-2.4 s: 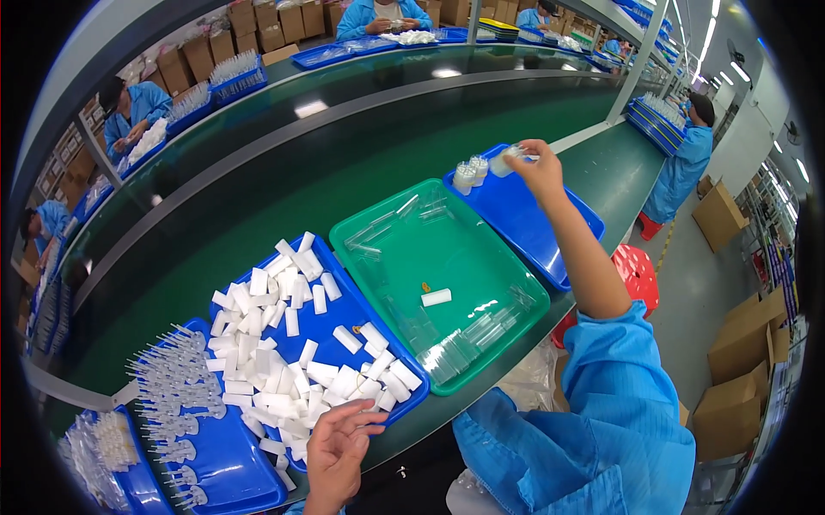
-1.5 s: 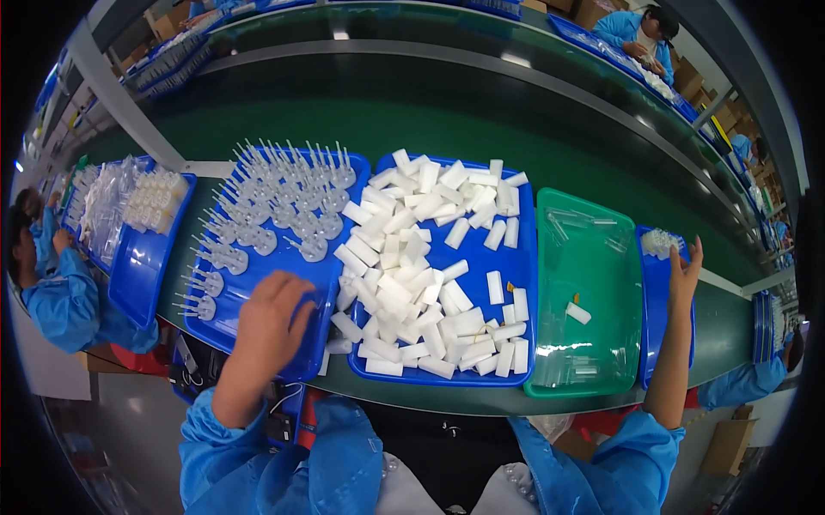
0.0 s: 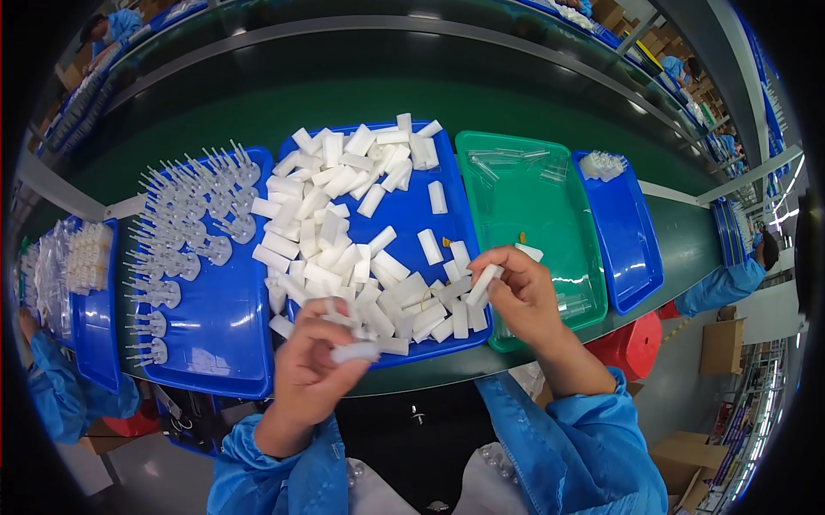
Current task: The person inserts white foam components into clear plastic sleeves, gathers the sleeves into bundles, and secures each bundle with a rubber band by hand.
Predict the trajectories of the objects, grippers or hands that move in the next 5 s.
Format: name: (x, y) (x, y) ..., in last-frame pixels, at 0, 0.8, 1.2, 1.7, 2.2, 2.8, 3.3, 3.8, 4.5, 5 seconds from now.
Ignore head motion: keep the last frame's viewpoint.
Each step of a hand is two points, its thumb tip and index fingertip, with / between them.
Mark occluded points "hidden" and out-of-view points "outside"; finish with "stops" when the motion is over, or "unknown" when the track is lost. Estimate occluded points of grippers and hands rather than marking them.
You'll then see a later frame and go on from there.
translucent pronged plastic holder: (355, 345) (425, 349) (420, 335) (414, 335) (417, 338) (425, 338) (406, 335) (393, 337) (397, 336) (408, 337)
white foam piece: (483, 285) (455, 298) (435, 317) (434, 315) (440, 322) (446, 323) (430, 315) (406, 311) (407, 307) (424, 313)
white foam piece: (437, 197) (437, 197) (437, 197) (437, 197) (437, 197) (437, 197) (437, 197) (423, 190) (430, 205) (435, 218)
left hand: (358, 360)/(344, 339) (422, 363)/(428, 351) (419, 347)/(416, 326) (413, 348)/(411, 330) (415, 351)/(416, 333) (422, 350)/(425, 327) (406, 346)/(405, 330) (396, 349)/(390, 331) (398, 347)/(395, 331) (405, 352)/(413, 339)
right hand: (484, 286)/(471, 265) (462, 298)/(461, 272) (448, 314)/(441, 297) (448, 310)/(441, 289) (450, 313)/(441, 303) (458, 320)/(434, 296) (446, 343)/(441, 271) (429, 196)/(430, 187) (421, 194)/(416, 180) (436, 215)/(419, 204)

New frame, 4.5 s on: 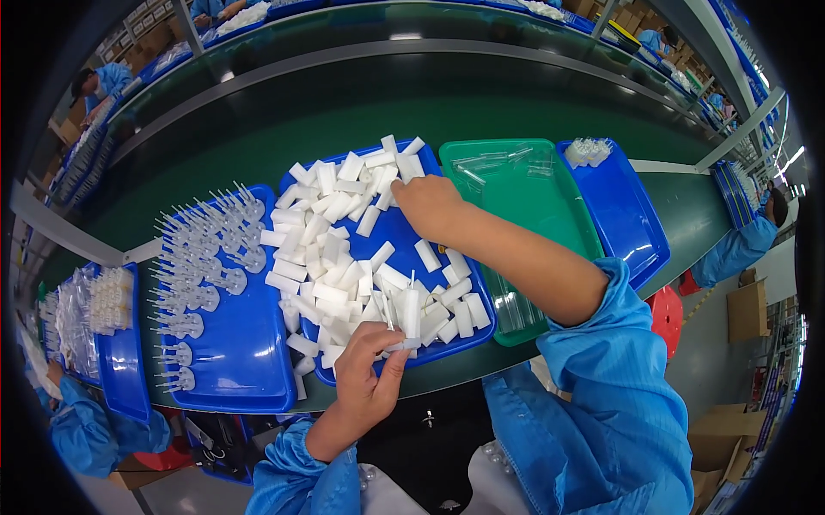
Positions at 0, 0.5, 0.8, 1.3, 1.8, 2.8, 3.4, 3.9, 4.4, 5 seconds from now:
translucent pronged plastic holder: (402, 340) (413, 339) (426, 337) (424, 337) (432, 338) (427, 361) (418, 355) (409, 342) (432, 336) (434, 339)
white foam piece: (410, 313) (426, 317) (443, 322) (443, 322) (449, 327) hidden hidden hidden hidden hidden
white foam piece: (423, 217) (428, 227) (434, 250) (426, 277) (433, 286) (432, 333) (425, 329) (411, 313) (443, 319) (446, 321)
white foam piece: hidden hidden hidden hidden hidden hidden hidden (405, 216) (443, 239) (440, 273)
left hand: (406, 352)/(400, 336) (413, 355)/(418, 341) (422, 360)/(436, 349) (425, 357)/(435, 345) (430, 357)/(441, 346) (427, 366)/(414, 345) (417, 366)/(409, 351) (414, 354)/(407, 340) (426, 362)/(442, 347) (423, 362)/(445, 347)
right hand: (416, 207)/(410, 196) (429, 224)/(412, 217) (433, 241)/(416, 236) (433, 267)/(420, 252) (445, 274)/(435, 262) (445, 334)/(434, 313) (400, 196)/(384, 188) (417, 224)/(408, 219) (445, 236)/(428, 230) (443, 271)/(432, 247)

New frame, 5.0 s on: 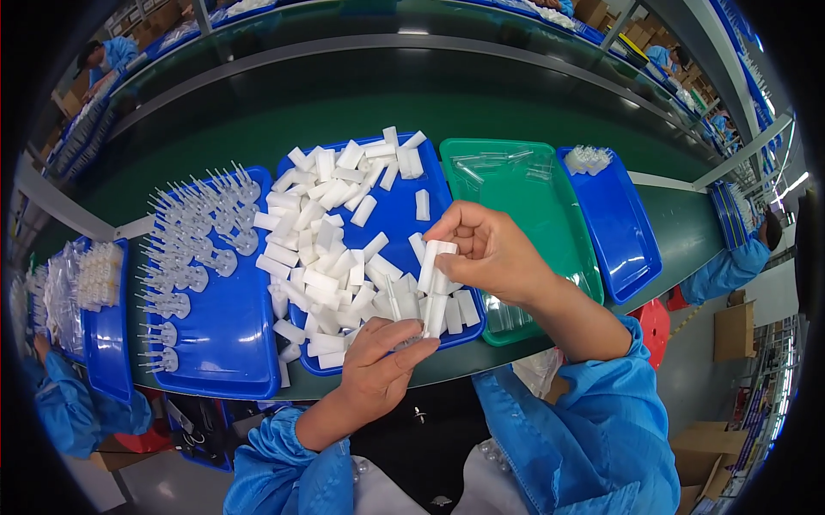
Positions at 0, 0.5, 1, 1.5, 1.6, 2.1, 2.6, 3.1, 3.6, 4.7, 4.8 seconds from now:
translucent pronged plastic holder: (423, 333) (419, 335) (406, 336) (411, 342) (413, 342) (413, 341) (410, 342) (411, 343) (414, 338) (424, 345) (426, 347)
white foam piece: (434, 267) (427, 298) (418, 317) (420, 316) (421, 315) (420, 314) (415, 313) (415, 317) (428, 318) (442, 329) (444, 331)
white foam piece: (423, 205) (423, 205) (423, 205) (423, 205) (423, 206) hidden hidden hidden (413, 229) (424, 306) (427, 308)
left hand: (411, 356)/(435, 342) (418, 351)/(430, 342) (409, 343)/(400, 325) (408, 354)/(406, 339) (408, 355)/(407, 341) (408, 353)/(407, 341) (407, 355)/(406, 343) (406, 356)/(404, 344) (409, 353)/(414, 343) (419, 357)/(426, 346) (420, 358)/(428, 347)
right hand: (437, 265)/(428, 240) (438, 287)/(425, 274) (435, 303)/(428, 298) (424, 206)/(426, 193) (423, 204)/(426, 189) (422, 212)/(409, 193) (396, 154)/(385, 136) (389, 209)/(376, 204) (420, 231)/(394, 215) (442, 291)/(412, 278) (444, 297)/(415, 279)

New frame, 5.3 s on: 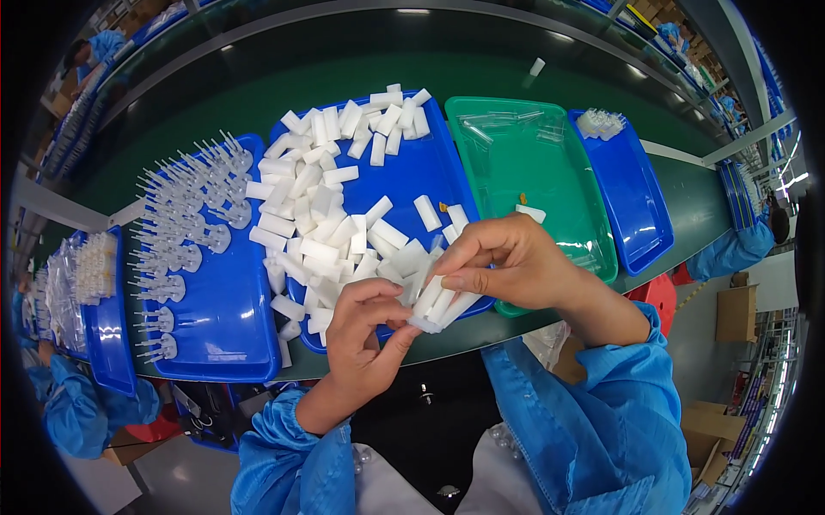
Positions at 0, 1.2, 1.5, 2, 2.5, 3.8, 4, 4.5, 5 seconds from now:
translucent pronged plastic holder: (425, 321) (405, 319) (411, 311) (428, 313) (428, 315) (437, 317) (422, 303) (437, 322) (441, 349)
white foam piece: (431, 297) (412, 294) (420, 287) (441, 291) (439, 295) hidden hidden hidden hidden
white foam piece: hidden (341, 171) (385, 179) (422, 227) (429, 243) (441, 281) (441, 273) (450, 302) (447, 333)
left hand: (418, 328)/(408, 311) (406, 332)/(396, 324) (410, 327)/(408, 318) (424, 330)/(430, 321) (423, 331)/(430, 322) (428, 328)/(434, 313) (424, 326)/(417, 270) (449, 349)/(442, 289) (473, 375)/(458, 303)
right hand: (450, 282)/(441, 274) (357, 179)/(343, 163) (394, 194)/(361, 165) (430, 227)/(393, 206) (436, 240)/(410, 221) (451, 286)/(440, 267) (460, 276)/(451, 257) (471, 324)/(470, 305) (464, 364)/(464, 346)

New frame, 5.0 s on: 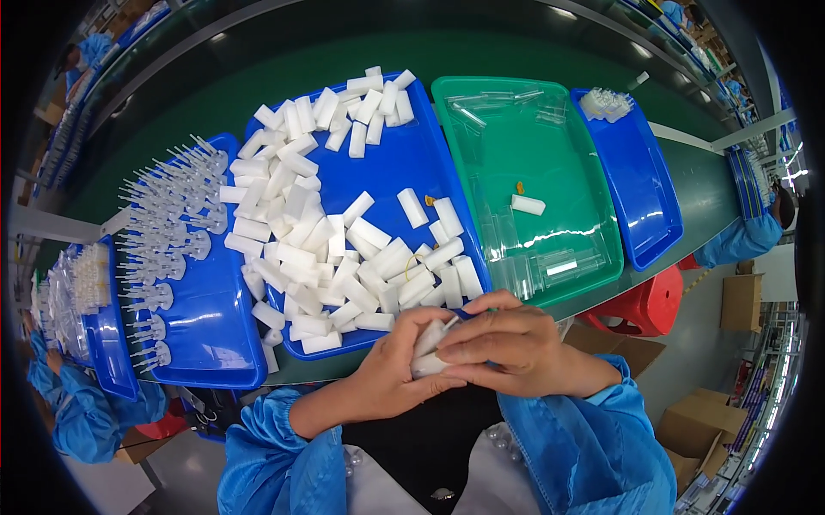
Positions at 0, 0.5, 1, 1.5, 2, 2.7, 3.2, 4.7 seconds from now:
translucent pronged plastic holder: (425, 358) (424, 334) (408, 318) (398, 305) (408, 304) (403, 303) (394, 303) (406, 314)
clear plastic sleeve: hidden hidden (504, 218) (500, 234) (481, 257) (458, 271) (455, 276) (437, 307)
left hand: (461, 384)/(445, 307) (445, 347)/(442, 322) (431, 329)/(418, 312) (417, 314)/(409, 292) (427, 315)/(420, 290) (427, 309)/(418, 287) (417, 299)/(411, 287) (413, 328)/(398, 266)
right hand: (450, 375)/(448, 358) (453, 346)/(457, 325) (506, 232)/(505, 203) (495, 249)/(491, 220) (481, 267)/(479, 213) (469, 269)/(457, 240) (463, 283)/(459, 255) (429, 317)/(435, 296)

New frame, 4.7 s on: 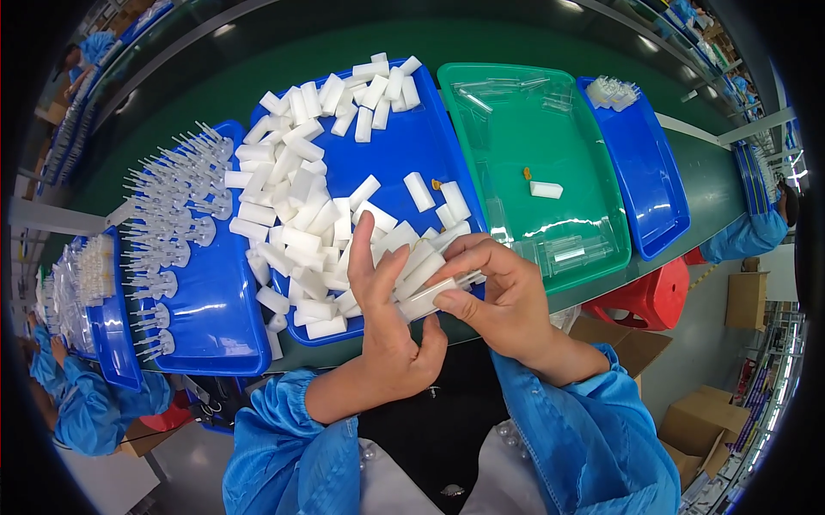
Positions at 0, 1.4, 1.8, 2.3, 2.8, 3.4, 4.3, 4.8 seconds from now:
clear plastic sleeve: hidden hidden (531, 209) (534, 220) (488, 246) (472, 252) (460, 267) (445, 270)
left hand: (420, 312)/(405, 246) (442, 308)/(435, 285) (439, 304)/(432, 278) (438, 297)/(431, 272) (441, 300)/(433, 272) (437, 286)/(425, 269) (430, 284)/(428, 276) (425, 281)/(425, 272)
right hand: (436, 300)/(442, 278) (540, 247)/(539, 217) (525, 225)/(528, 199) (506, 236)/(516, 194) (485, 258)/(484, 214) (484, 257)/(468, 232) (471, 269)/(465, 244) (467, 268)/(462, 240)

